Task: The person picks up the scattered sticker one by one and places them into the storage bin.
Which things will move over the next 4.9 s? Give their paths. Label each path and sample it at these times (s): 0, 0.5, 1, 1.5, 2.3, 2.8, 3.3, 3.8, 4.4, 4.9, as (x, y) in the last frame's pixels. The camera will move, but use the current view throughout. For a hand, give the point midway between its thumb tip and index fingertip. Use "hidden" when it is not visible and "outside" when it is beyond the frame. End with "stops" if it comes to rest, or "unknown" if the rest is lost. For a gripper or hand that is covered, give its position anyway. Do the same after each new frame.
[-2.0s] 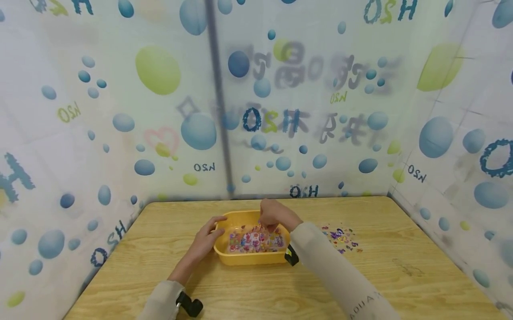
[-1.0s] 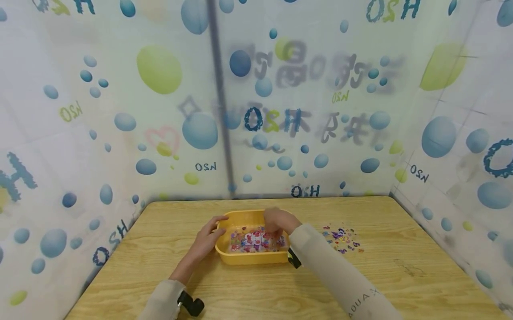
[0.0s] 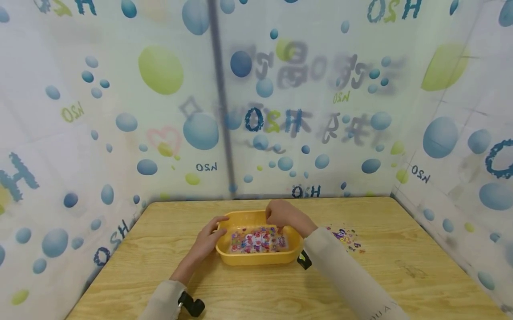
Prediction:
right hand: (263, 224) (287, 216) (320, 217) (334, 225) (341, 232) (342, 235) (343, 236) (342, 234) (345, 237) (346, 240)

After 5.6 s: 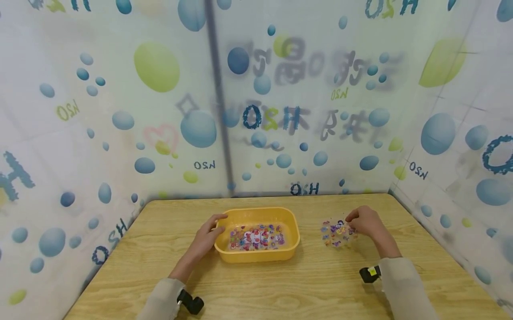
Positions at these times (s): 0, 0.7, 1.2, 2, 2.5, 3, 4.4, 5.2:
clear sticker sheet with purple cartoons: (339, 233) (340, 218) (337, 213) (330, 210) (323, 209) (309, 208) (260, 233) (256, 237)
right hand: (345, 223) (345, 210) (342, 205) (336, 200) (329, 199) (314, 197) (252, 219) (265, 233)

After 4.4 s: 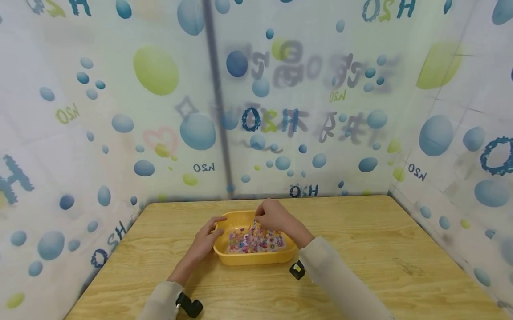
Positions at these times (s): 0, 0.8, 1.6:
right hand: (251, 221) (265, 235) (264, 236)

